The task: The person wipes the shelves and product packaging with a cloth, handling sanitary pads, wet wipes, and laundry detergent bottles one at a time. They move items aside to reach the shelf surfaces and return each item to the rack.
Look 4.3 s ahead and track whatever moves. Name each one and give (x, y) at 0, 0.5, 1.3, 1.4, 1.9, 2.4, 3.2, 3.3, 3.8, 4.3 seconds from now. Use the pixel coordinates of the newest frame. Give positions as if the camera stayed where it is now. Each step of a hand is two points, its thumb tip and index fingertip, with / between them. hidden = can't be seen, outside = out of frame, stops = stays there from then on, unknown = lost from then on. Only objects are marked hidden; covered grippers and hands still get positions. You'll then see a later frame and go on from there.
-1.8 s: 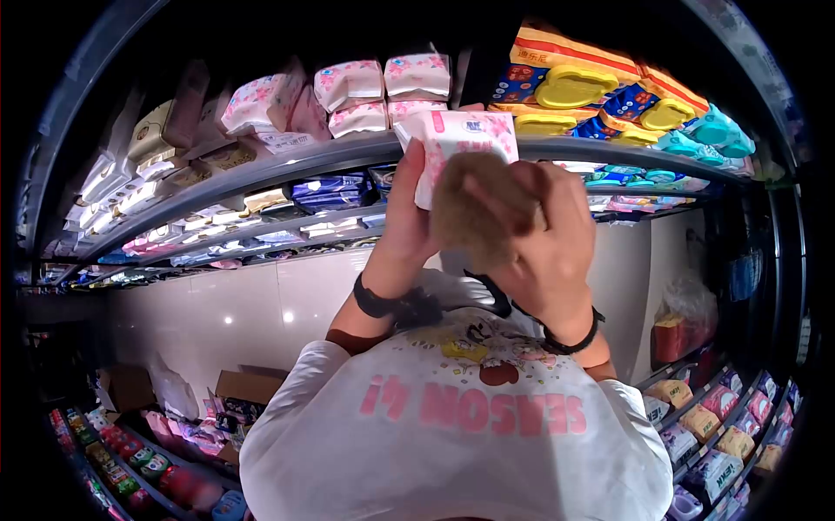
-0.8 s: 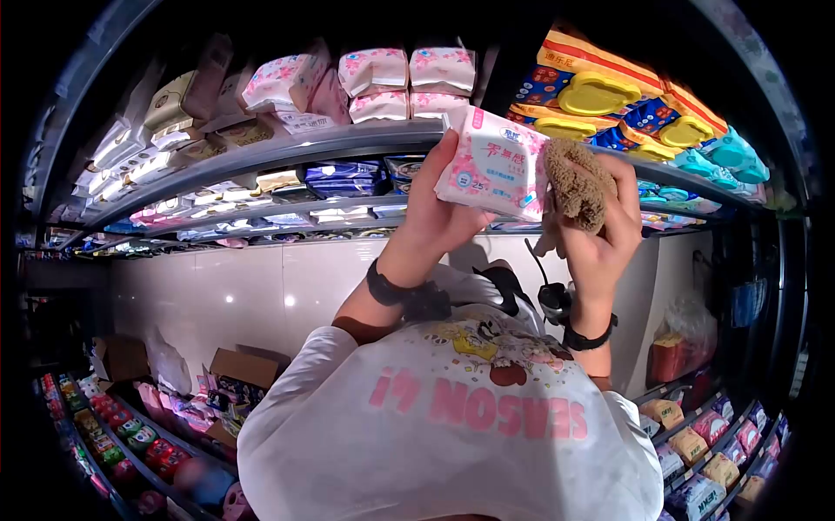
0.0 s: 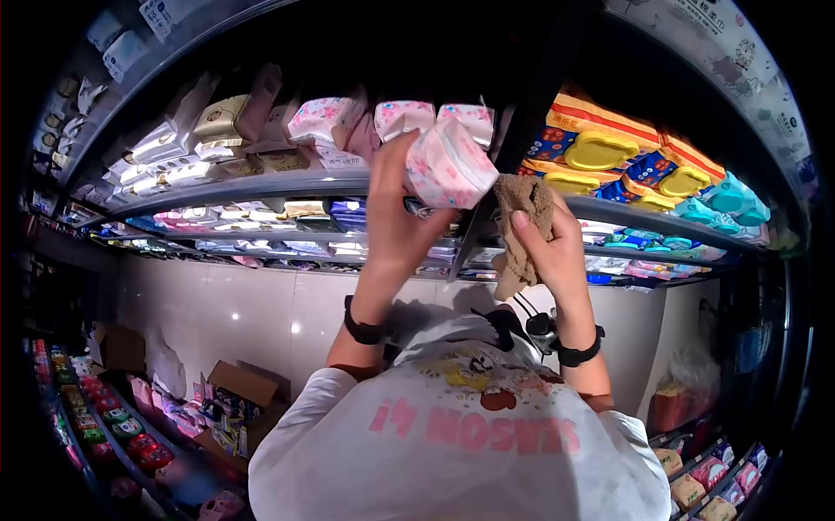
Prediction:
pink and white sanitary pad pack: (449, 165) (469, 104) (496, 94) (496, 94) hidden hidden hidden hidden hidden hidden
brown cleaning cloth: (522, 228) (567, 224) (653, 237) (669, 246) (732, 239) (726, 177) (737, 208) (730, 210) (748, 217) (756, 226)
left hand: (456, 196)/(421, 130) (443, 118)/(474, 75) (619, 206)/(655, 191) (647, 197)/(673, 178) (686, 184)/(699, 155) (686, 185)/(693, 151) (730, 205)/(737, 176) (723, 199)/(730, 176) (727, 198)/(734, 178) (754, 223)/(761, 201)
right hand: (514, 212)/(512, 195) (565, 213)/(556, 201) (673, 226)/(659, 200) (693, 234)/(674, 204) (737, 226)/(740, 212) (688, 140)/(678, 140) (742, 176)/(741, 181) (728, 170)/(727, 166) (754, 181)/(755, 169) (764, 200)/(764, 201)

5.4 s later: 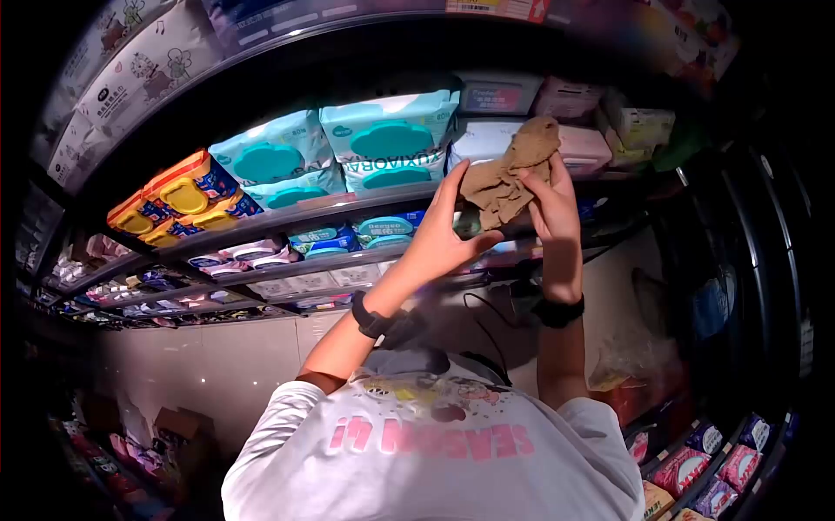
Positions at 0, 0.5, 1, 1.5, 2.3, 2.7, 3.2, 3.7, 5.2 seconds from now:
brown cleaning cloth: (509, 176) (514, 221) (486, 254) (527, 235) (487, 128) (574, 119) (568, 137) (502, 135) (496, 87)
left hand: (495, 236)/(465, 156) (488, 198)/(491, 184) (491, 239)/(494, 202) (496, 252)/(519, 231) (497, 193)/(502, 163) (498, 185)/(506, 146) (498, 186)/(507, 142) (472, 192)/(464, 149) (506, 110)/(491, 83)
right hand: (521, 168)/(527, 135) (548, 213)/(558, 182) (494, 272)/(493, 246) (527, 242)/(529, 214) (495, 146)/(483, 122) (568, 131)/(568, 110) (575, 151)/(566, 130) (517, 153)/(500, 134) (501, 92)/(488, 67)

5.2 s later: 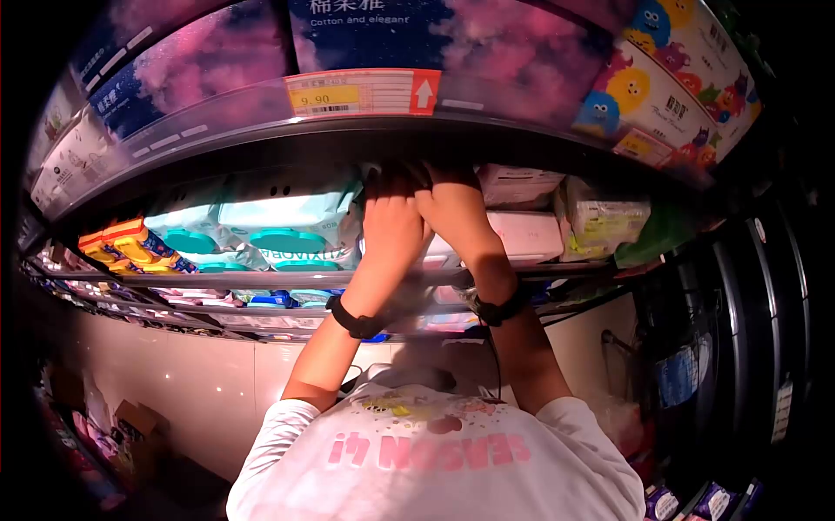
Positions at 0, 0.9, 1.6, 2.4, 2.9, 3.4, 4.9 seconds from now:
brown cleaning cloth: (415, 176) (539, 243) (562, 286) (588, 293) (670, 257) (682, 235) (686, 458)
left hand: (430, 200)/(415, 168) (502, 270)/(512, 235) (490, 322)/(512, 290) (523, 331)/(538, 301) (633, 308)/(655, 280) (662, 291)/(676, 262) (692, 452)/(689, 455)
right hand: (419, 183)/(410, 150) (534, 268)/(539, 247) (556, 301)/(564, 283) (583, 301)/(587, 286) (659, 267)/(675, 250) (669, 257)/(686, 236) (683, 469)/(681, 475)

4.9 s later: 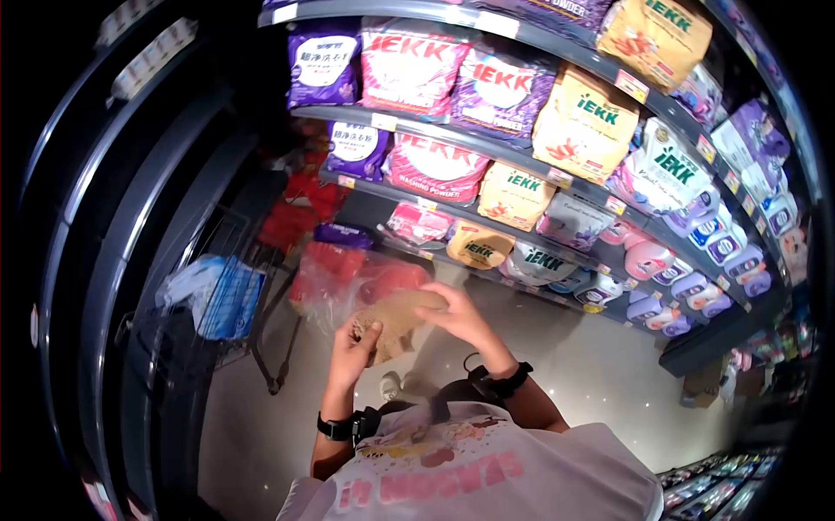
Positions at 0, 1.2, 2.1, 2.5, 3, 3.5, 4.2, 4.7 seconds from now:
brown cleaning cloth: (395, 320) (520, 181) (495, 67) (496, 105) (510, 89) (470, 103) (498, 117) (409, 41)
left hand: (377, 319)/(379, 312) (502, 179)/(505, 157) (490, 85)/(489, 70) (497, 127)/(496, 105) (508, 104)/(506, 88) (477, 134)/(472, 110) (492, 136)/(494, 120) (417, 62)/(411, 45)
right hand: (416, 308)/(417, 288) (536, 182)/(538, 170) (491, 83)/(494, 65) (498, 125)/(501, 107) (514, 105)/(521, 87) (480, 123)/(478, 109) (498, 136)/(498, 122) (420, 54)/(415, 41)

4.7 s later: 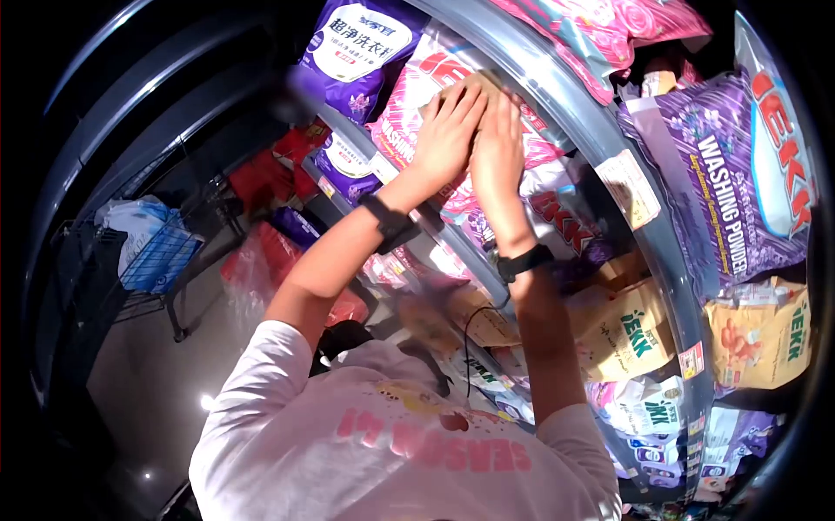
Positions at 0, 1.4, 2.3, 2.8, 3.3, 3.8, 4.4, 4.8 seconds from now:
brown cleaning cloth: (483, 91) (440, 97) (511, 231) (592, 341) (631, 333) (616, 356) (601, 356) (565, 319)
left hand: (473, 129)/(482, 98) (445, 137)/(441, 99) (508, 272)/(511, 241) (579, 363)/(595, 350) (622, 359)/(649, 345) (601, 373)/(628, 370) (589, 375)/(614, 364) (551, 340)/(570, 322)
right hand: (484, 123)/(491, 96) (449, 134)/(453, 101) (514, 270)/(520, 250) (579, 359)/(602, 351) (623, 355)/(649, 347) (599, 372)/(624, 367) (590, 377)/(611, 365) (560, 354)/(575, 337)

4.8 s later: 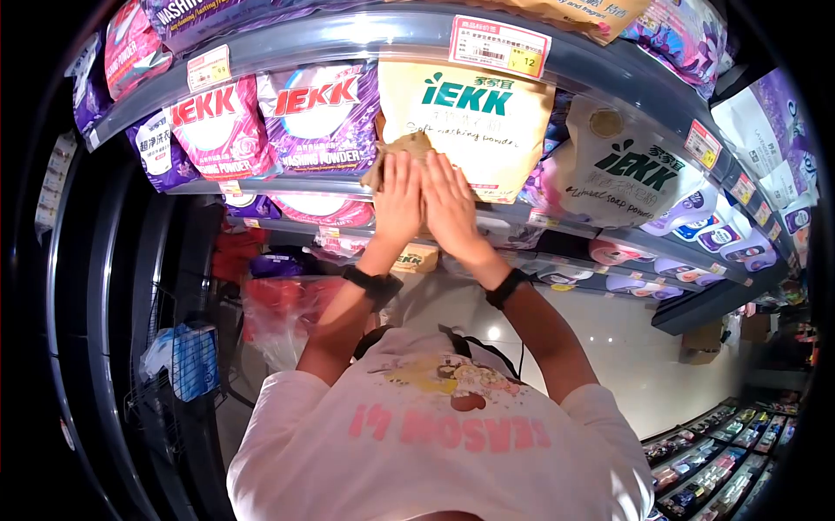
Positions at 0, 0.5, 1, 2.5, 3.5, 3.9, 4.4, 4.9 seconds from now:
brown cleaning cloth: (402, 159) (445, 197) (589, 198) (585, 190) (633, 194) (601, 215) (560, 198) (631, 212)
left hand: (424, 187)/(417, 156) (472, 220)/(467, 204) (602, 221)/(622, 192) (587, 210)/(601, 184) (633, 226)/(648, 200) (593, 236)/(606, 211) (545, 217)/(539, 189) (618, 231)/(639, 212)
right hand: (429, 193)/(423, 164) (482, 222)/(474, 203) (604, 222)/(621, 201) (588, 202)/(604, 180) (626, 221)/(644, 198) (594, 231)/(607, 210) (561, 220)/(552, 198) (637, 227)/(639, 211)

